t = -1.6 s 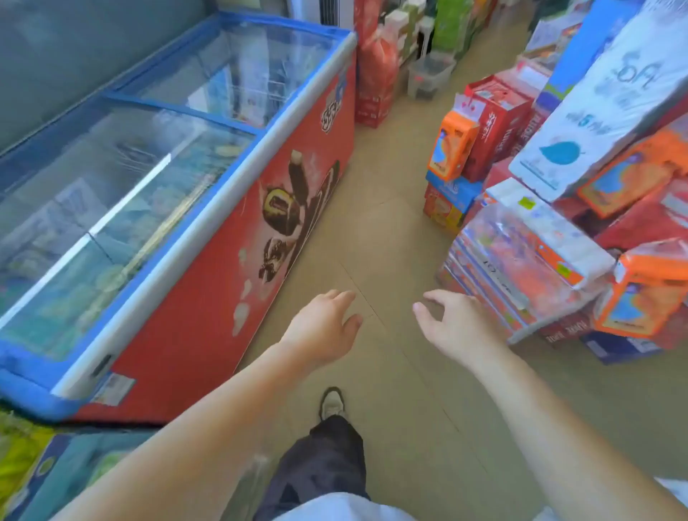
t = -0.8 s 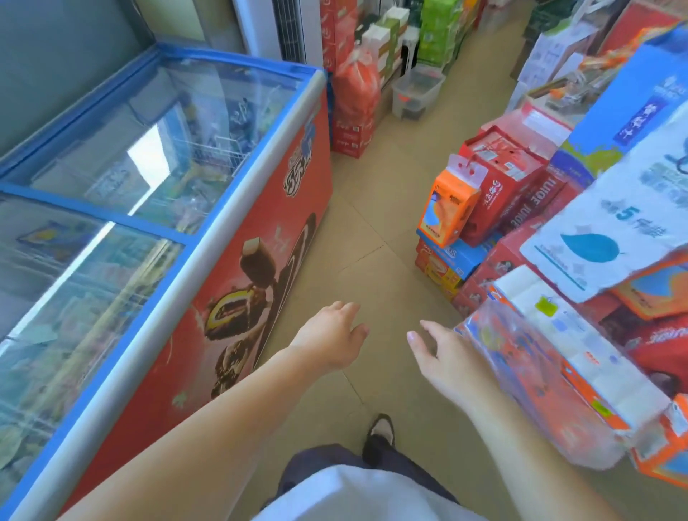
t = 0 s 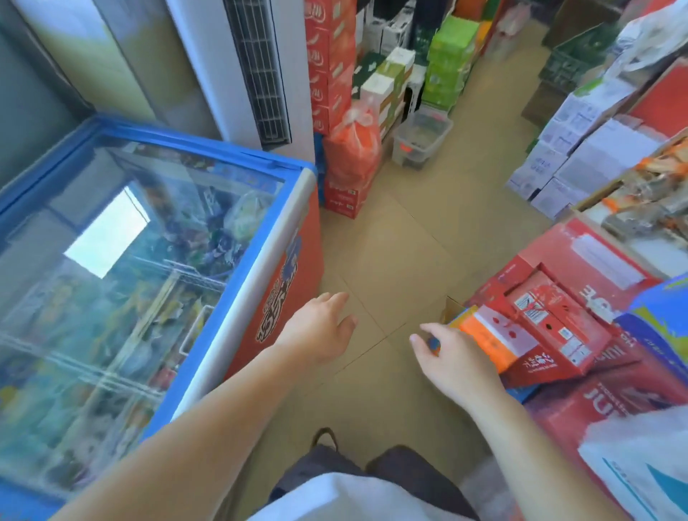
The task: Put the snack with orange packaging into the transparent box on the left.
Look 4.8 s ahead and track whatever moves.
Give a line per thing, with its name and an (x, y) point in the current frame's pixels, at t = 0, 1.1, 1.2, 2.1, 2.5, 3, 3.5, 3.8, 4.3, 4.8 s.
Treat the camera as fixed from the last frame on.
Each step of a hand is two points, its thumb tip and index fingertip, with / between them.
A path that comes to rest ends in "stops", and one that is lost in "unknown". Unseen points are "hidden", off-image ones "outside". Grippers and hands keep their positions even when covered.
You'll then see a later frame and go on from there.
left hand: (353, 315)/(343, 293) (450, 86)/(444, 84) (465, 74)/(460, 74) (599, 28)/(596, 31) (674, 32)/(668, 40) outside outside outside outside outside
right hand: (414, 335)/(420, 326) (482, 99)/(483, 110) (496, 87)/(497, 98) (621, 49)/(620, 60) (686, 48)/(683, 59) outside outside outside outside outside

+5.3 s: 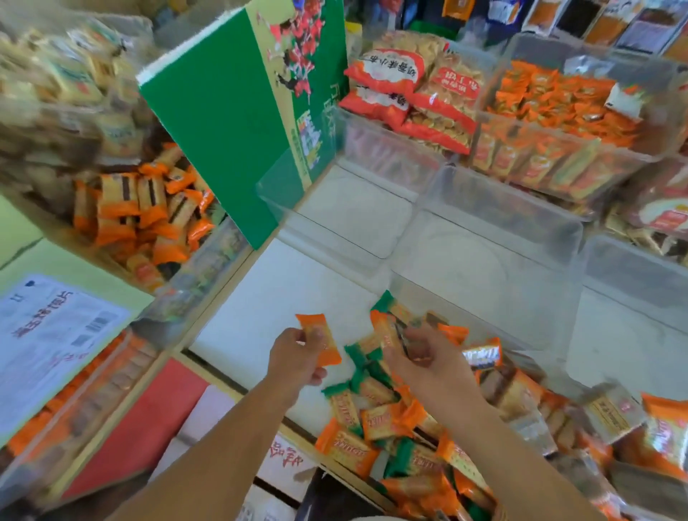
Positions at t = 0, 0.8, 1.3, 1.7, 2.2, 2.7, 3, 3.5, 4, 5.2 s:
orange snack packet: (318, 337) (270, 287) stops
orange snack packet: (387, 333) (288, 328) stops
orange snack packet: (387, 420) (387, 420) (387, 420) (420, 416) (434, 411) (298, 295) (301, 270) stops
orange snack packet: (480, 356) (480, 356) (480, 356) (465, 360) (466, 354) (350, 325) (319, 304) stops
green snack packet: (344, 408) (344, 408) (344, 408) (344, 408) (344, 408) (344, 408) (344, 408) (344, 404) (370, 399) (253, 365)
green snack packet: hidden hidden hidden hidden hidden (370, 386) (370, 386) (386, 361) (389, 333) (249, 323)
green snack packet: (396, 310) (396, 310) (396, 310) (396, 310) (396, 310) (396, 310) (396, 310) (396, 310) (396, 310) (382, 316)
left hand: (320, 324)/(314, 337) (333, 415)/(338, 398) (351, 448)/(345, 416) (406, 404)/(400, 399) (436, 421)/(417, 391) (292, 296)/(274, 301) (323, 377)/(306, 359) (349, 402)/(334, 381) (380, 394)/(369, 382) (371, 361)/(356, 342)
right hand: (388, 345)/(401, 329) (372, 340)/(370, 342) (415, 413)/(411, 401) (467, 376)/(465, 345) (479, 367)/(476, 354) (355, 322)/(360, 324) (349, 305)/(347, 298) (377, 386)/(384, 340) (389, 337)/(393, 327) (394, 327)/(395, 306)

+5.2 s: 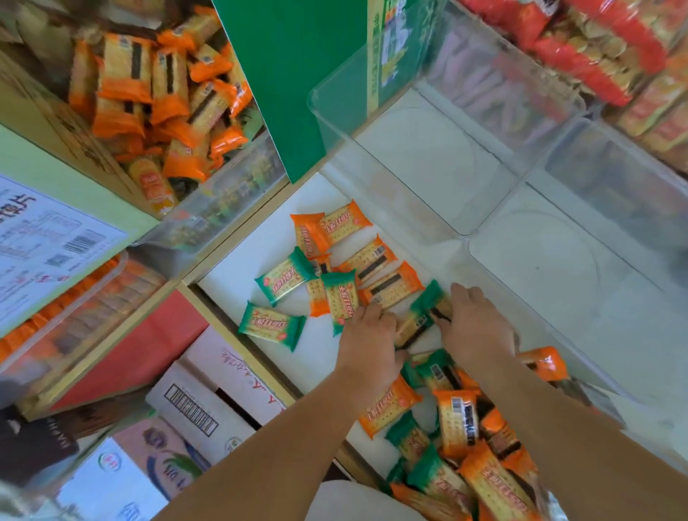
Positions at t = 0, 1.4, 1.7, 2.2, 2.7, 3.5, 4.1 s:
green snack packet: (410, 328) (319, 233) stops
green snack packet: (435, 304) (370, 284) (370, 284) (370, 284) (370, 284) hidden hidden
orange snack packet: (387, 406) (379, 388) (377, 384) (340, 263) (332, 288) hidden hidden
orange snack packet: (458, 421) (443, 418) (444, 395) (377, 275) (400, 288) stops
green snack packet: hidden (417, 364) (417, 364) (417, 364) (438, 377) (349, 300) (360, 288)
orange snack packet: hidden hidden hidden hidden (514, 389) (476, 370) (419, 343)
left hand: (407, 351)/(393, 323) (384, 405)/(370, 406) (378, 398)/(368, 385) (333, 272)/(323, 249) (453, 402)/(420, 326) (354, 308)/(340, 303) (412, 386)/(402, 368)
right hand: (446, 319)/(452, 293) (458, 440)/(455, 410) (446, 403)/(453, 397) (399, 270)/(411, 265) (503, 412)/(497, 398) (480, 369)/(500, 343) (471, 374)/(482, 334)

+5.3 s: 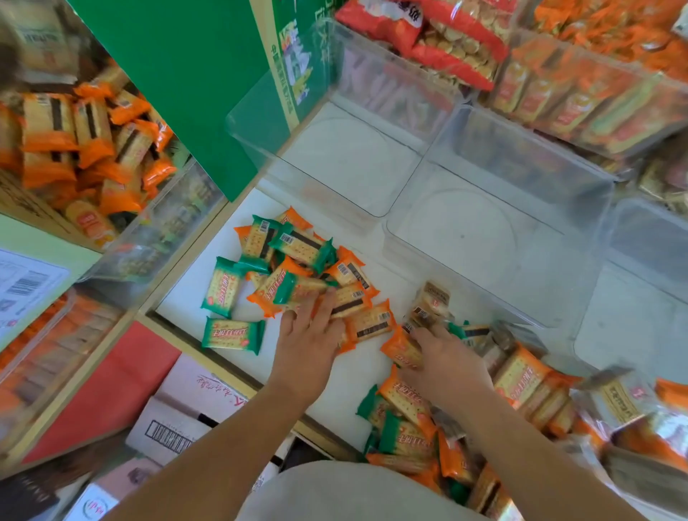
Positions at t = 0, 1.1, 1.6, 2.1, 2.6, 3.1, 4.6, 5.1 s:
brown snack in clear wrapper: hidden (387, 357) (387, 350) (396, 329) (399, 330) (453, 360) outside outside
brown snack in clear wrapper: (431, 302) (431, 302) (431, 302) (427, 302) (422, 292) (524, 350) outside outside
left hand: (332, 353)/(334, 331) (395, 376)/(378, 347) (414, 380)/(386, 333) (412, 328)/(388, 318) (417, 323)/(399, 301) (472, 365)/(462, 331) outside outside
right hand: (399, 364)/(410, 332) (469, 370)/(470, 363) (462, 327)/(466, 314) (424, 291)/(437, 298) (420, 295)/(434, 276) (510, 384)/(519, 332) outside outside

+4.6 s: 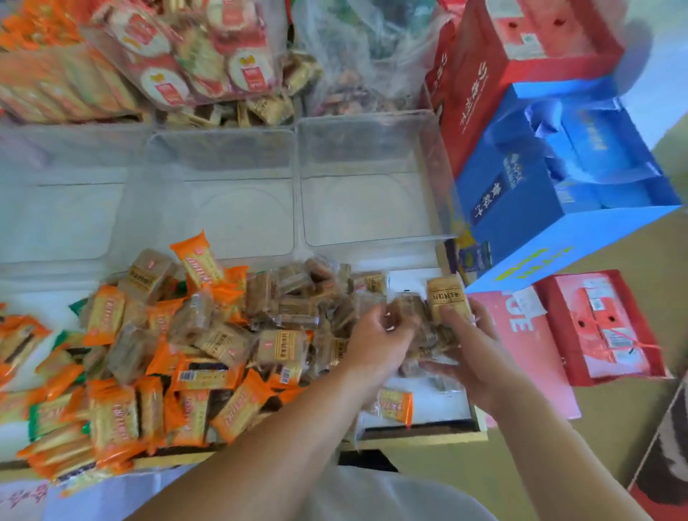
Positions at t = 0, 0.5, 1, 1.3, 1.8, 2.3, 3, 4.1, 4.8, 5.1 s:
brown snack in clear wrapper: (409, 317) (407, 286) (403, 279) (403, 279) (403, 279) (403, 279) (403, 279) (403, 279) hidden hidden
brown snack in clear wrapper: (447, 299) (431, 275) (438, 295) (438, 295) (438, 295) (438, 295) (438, 295) (438, 295) hidden hidden
brown snack in clear wrapper: hidden (423, 356) (412, 352) (427, 341) (442, 335) (442, 335) (442, 335) (442, 335) hidden hidden
brown snack in clear wrapper: hidden hidden hidden hidden (358, 389) (354, 385) (380, 343) (379, 364) (428, 279) (427, 285)
orange snack packet: hidden hidden (301, 409) (301, 409) (301, 409) (304, 411) (324, 389) (348, 374) (344, 359) (329, 399)
left hand: (423, 316)/(413, 309) (407, 287)/(399, 266) (370, 390)/(376, 385) (352, 400)/(356, 388) (341, 444)/(332, 446) (324, 428)/(295, 425) (343, 408)/(319, 398) (367, 399)/(349, 396) (360, 379)/(335, 357) (348, 418)/(322, 403)
right hand: (440, 312)/(446, 300) (433, 284)/(445, 275) (390, 375)/(402, 330) (408, 351)/(430, 328) (374, 430)/(388, 400) (353, 391)/(377, 388) (387, 360)/(396, 341) (369, 387)/(369, 352) (423, 289)/(431, 283) (402, 370)/(403, 357)

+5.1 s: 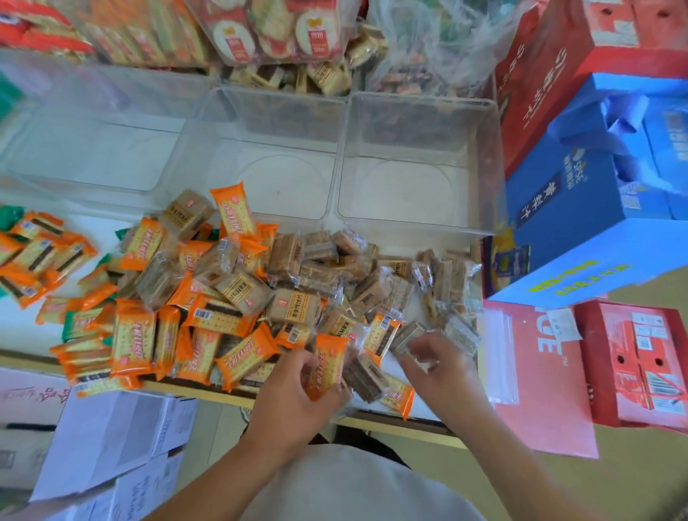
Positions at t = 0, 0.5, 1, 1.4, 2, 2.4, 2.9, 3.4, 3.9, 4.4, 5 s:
orange snack packet: (327, 365) (328, 382) (336, 369) (379, 355) (320, 376) (339, 354) (304, 359) (269, 384) (240, 388) (319, 383) (384, 368)
orange snack packet: (396, 395) (398, 395) (430, 371) (389, 394) (327, 414) hidden hidden hidden hidden hidden hidden
orange snack packet: (380, 335) (380, 335) (380, 335) (379, 341) (378, 348) (352, 386) (292, 418) (227, 459) (158, 472) (288, 454) (384, 414)
brown snack in clear wrapper: (364, 377) (364, 377) (364, 377) (364, 377) (364, 377) (372, 391) (380, 404) (364, 385) hidden hidden hidden
brown snack in clear wrapper: hidden hidden hidden hidden hidden hidden hidden (344, 390) (311, 382) (370, 381) (424, 388)
left hand: (342, 388)/(320, 369) (340, 404)/(319, 390) (354, 388)/(335, 367) (391, 382)/(368, 365) (318, 377)/(315, 355) (342, 362)/(341, 329) (314, 382)/(313, 373) (276, 411)/(274, 398) (242, 411)/(245, 393) (321, 406)/(321, 400) (390, 389)/(388, 381)
right hand: (406, 357)/(410, 344) (384, 404)/(397, 376) (433, 387)/(445, 385) (395, 371)/(385, 376) (374, 336)/(406, 336) (376, 364)/(375, 358) (382, 382)/(401, 375) (361, 390)/(388, 370) (308, 404)/(315, 353) (346, 402)/(376, 367) (412, 413)/(451, 369)

